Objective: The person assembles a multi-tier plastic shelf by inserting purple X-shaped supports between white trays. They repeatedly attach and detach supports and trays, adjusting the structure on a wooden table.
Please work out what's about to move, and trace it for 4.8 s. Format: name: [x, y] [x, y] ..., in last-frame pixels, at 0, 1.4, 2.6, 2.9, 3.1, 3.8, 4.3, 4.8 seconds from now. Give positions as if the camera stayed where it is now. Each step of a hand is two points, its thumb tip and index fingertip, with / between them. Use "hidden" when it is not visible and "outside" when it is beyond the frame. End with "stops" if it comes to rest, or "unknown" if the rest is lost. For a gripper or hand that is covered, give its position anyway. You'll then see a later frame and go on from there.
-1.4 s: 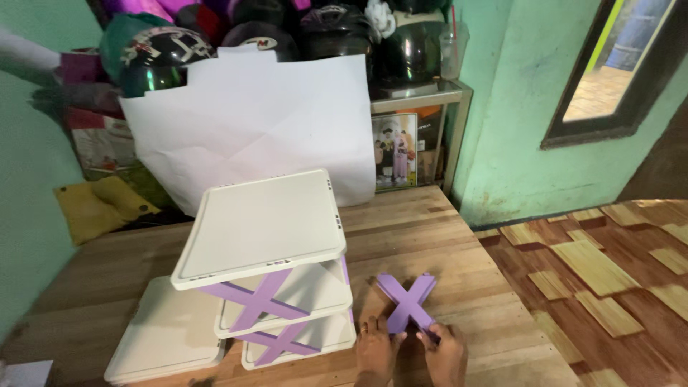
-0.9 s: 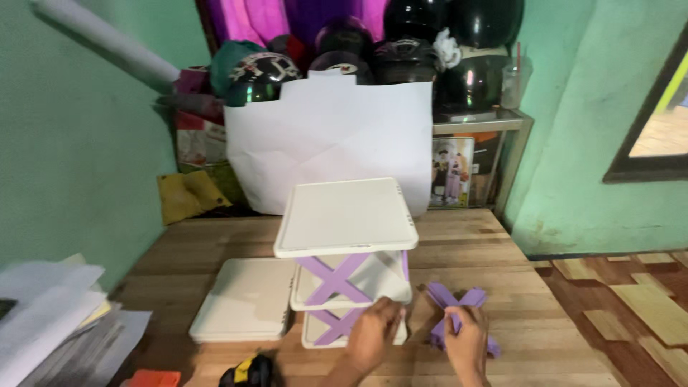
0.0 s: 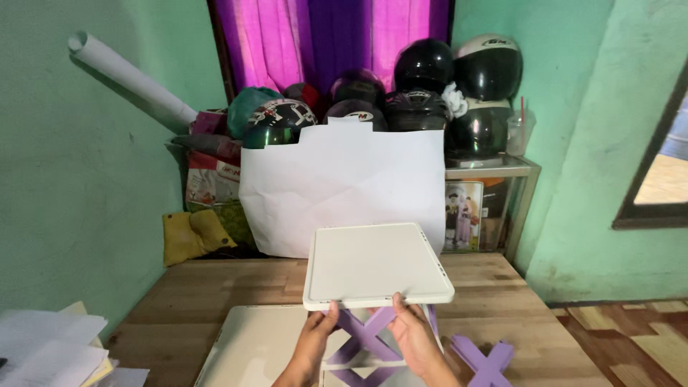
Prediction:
white and purple tiered plastic shelf: [374, 312] [378, 320] [366, 331] [360, 330] [358, 327] [381, 314] [375, 310] [374, 313]
left hand: [333, 301]/[340, 304] [329, 273]/[348, 289] [297, 266]/[312, 282] [289, 267]/[307, 282] [286, 267]/[304, 279] [319, 285]/[321, 293] [331, 305]/[340, 300] [342, 294]/[365, 306]
right hand: [399, 295]/[382, 294] [403, 267]/[390, 283] [452, 292]/[441, 307] [440, 279]/[430, 283] [434, 282]/[421, 278] [414, 296]/[421, 296] [403, 297]/[403, 288] [411, 288]/[392, 293]

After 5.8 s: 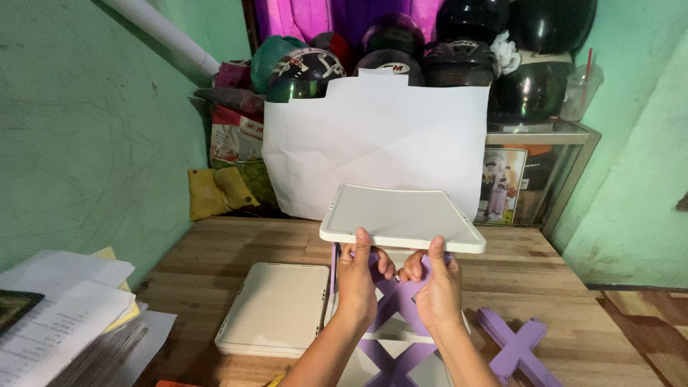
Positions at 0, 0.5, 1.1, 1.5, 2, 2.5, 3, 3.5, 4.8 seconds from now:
white and purple tiered plastic shelf: [399, 282] [397, 283] [389, 277] [402, 266] [397, 269] [404, 267] [399, 268] [394, 269] [394, 277]
left hand: [359, 228]/[371, 252] [358, 229]/[373, 256] [340, 223]/[355, 242] [348, 230]/[333, 229] [370, 254]/[364, 259] [353, 246]/[346, 247] [377, 245]/[380, 241] [382, 244]/[389, 246] [379, 244]/[384, 246]
right hand: [441, 239]/[428, 261] [470, 237]/[424, 251] [461, 237]/[451, 236] [434, 249]/[425, 241] [467, 254]/[473, 259] [428, 260]/[442, 257] [473, 250]/[451, 245] [460, 249]/[437, 246] [460, 248]/[439, 254]

